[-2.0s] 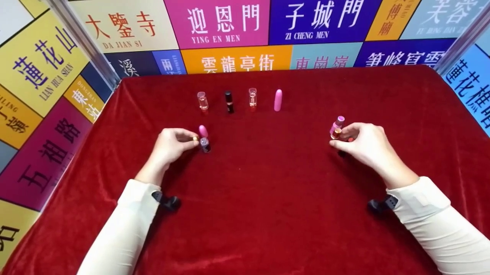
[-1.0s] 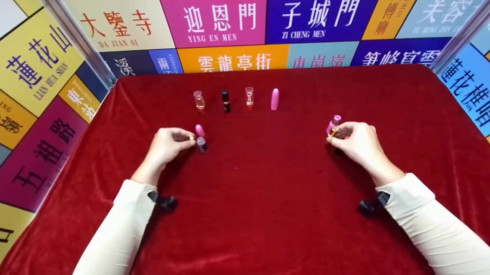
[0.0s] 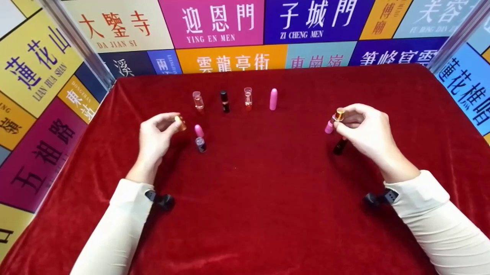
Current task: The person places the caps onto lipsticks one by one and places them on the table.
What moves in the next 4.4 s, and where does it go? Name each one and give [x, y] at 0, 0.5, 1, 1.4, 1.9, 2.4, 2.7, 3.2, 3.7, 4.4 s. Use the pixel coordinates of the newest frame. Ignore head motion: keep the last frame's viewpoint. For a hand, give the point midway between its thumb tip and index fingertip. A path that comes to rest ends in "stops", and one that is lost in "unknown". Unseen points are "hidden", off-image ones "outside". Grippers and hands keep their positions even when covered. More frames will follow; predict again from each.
gold lipstick cap: [180, 123] [182, 114] [212, 92] [234, 84] [246, 95] [250, 97] [254, 99] [255, 102] [261, 107] [268, 115]
gold lipstick base: [338, 116] [332, 115] [327, 119] [320, 124] [316, 128] [309, 114] [288, 115] [279, 126] [276, 129] [276, 129]
left hand: [187, 116] [188, 106] [218, 84] [237, 76] [250, 85] [254, 88] [258, 91] [259, 93] [265, 99] [273, 106]
right hand: [339, 115] [334, 117] [328, 121] [323, 126] [320, 129] [312, 117] [293, 119] [284, 129] stops

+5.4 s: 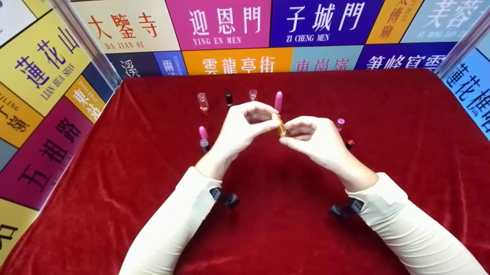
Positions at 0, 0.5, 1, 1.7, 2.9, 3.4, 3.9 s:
gold lipstick cap: [278, 122] [279, 123] [279, 123] [278, 123] [318, 93] [320, 93] [330, 84]
gold lipstick base: [282, 132] [283, 132] [283, 132] [283, 132] [317, 111] [319, 111] [324, 102]
left hand: [283, 115] [285, 117] [285, 117] [286, 118] [211, 127] [213, 140] [215, 143]
right hand: [286, 131] [286, 131] [287, 129] [286, 130] [317, 101] [320, 101] [328, 91]

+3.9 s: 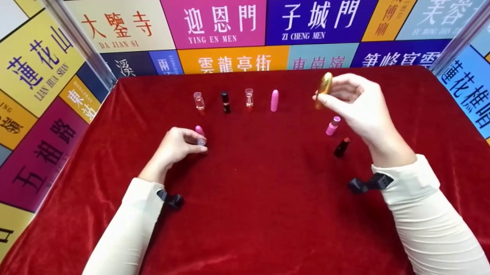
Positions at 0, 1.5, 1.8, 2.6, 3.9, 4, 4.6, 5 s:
gold lipstick cap: [325, 82] [305, 93] stops
gold lipstick base: [319, 101] [303, 104] stops
right hand: [323, 89] [306, 99] [304, 100] [302, 77] [346, 144] [346, 145] stops

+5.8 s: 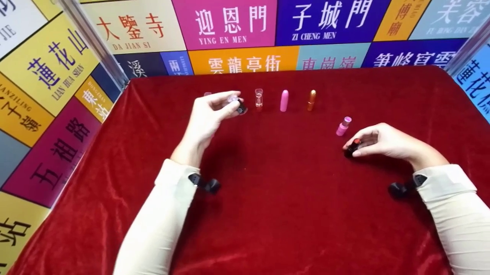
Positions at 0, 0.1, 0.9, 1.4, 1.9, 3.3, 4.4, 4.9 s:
clear dark-patterned lipstick cap: [239, 105] [243, 104] [240, 105] [243, 105] [247, 108] [265, 119] [271, 125] [273, 125]
red lipstick in black base: [352, 148] [352, 148] [352, 145] [333, 121] [303, 122] [282, 135] stops
left hand: [243, 95] [247, 95] [245, 96] [248, 97] [252, 100] [272, 111] [278, 118] [279, 119]
right hand: [355, 148] [355, 148] [357, 144] [337, 122] [307, 120] [288, 135] [285, 133] [284, 130]

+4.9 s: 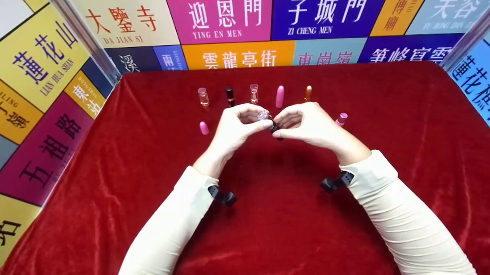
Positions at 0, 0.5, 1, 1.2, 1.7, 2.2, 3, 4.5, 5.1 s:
clear dark-patterned lipstick cap: [268, 121] [267, 121] [267, 122] [268, 122] [268, 122] [269, 122] [270, 122] [328, 70] [347, 72]
red lipstick in black base: [277, 133] [277, 133] [277, 134] [278, 134] [278, 135] [279, 135] [280, 135] [325, 88] [340, 86]
left hand: [274, 115] [275, 115] [275, 116] [275, 116] [276, 117] [276, 117] [277, 118] [210, 120] [213, 123]
right hand: [279, 127] [277, 125] [277, 126] [277, 126] [277, 127] [277, 127] [278, 127] [329, 76] [347, 76]

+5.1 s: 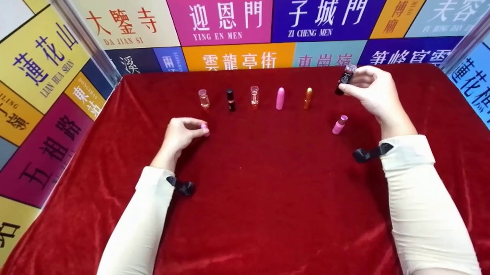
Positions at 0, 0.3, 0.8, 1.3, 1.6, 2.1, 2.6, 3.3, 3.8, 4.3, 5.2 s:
clear dark-patterned lipstick cap: [348, 75] [341, 85] [335, 92] stops
red lipstick in black base: [341, 89] [337, 98] [331, 104] stops
pink lipstick cap: [205, 129] [205, 129] [205, 129] [205, 129] [205, 129] [205, 129] [207, 128] [207, 106] [207, 106] [209, 105] [220, 109]
pink lipstick base: [339, 125] [339, 125] [339, 125] [339, 125] [339, 125] [339, 124] [338, 125] [338, 125] [339, 123] [324, 115] [290, 132]
left hand: [213, 124] [213, 125] [213, 125] [213, 125] [213, 125] [213, 125] [214, 121] [211, 98] [211, 97] [212, 95] [224, 100]
right hand: [347, 78] [343, 89] [337, 97] [339, 97] [348, 105] [341, 126] [340, 126] [341, 126] [340, 124] [325, 115] [294, 131]

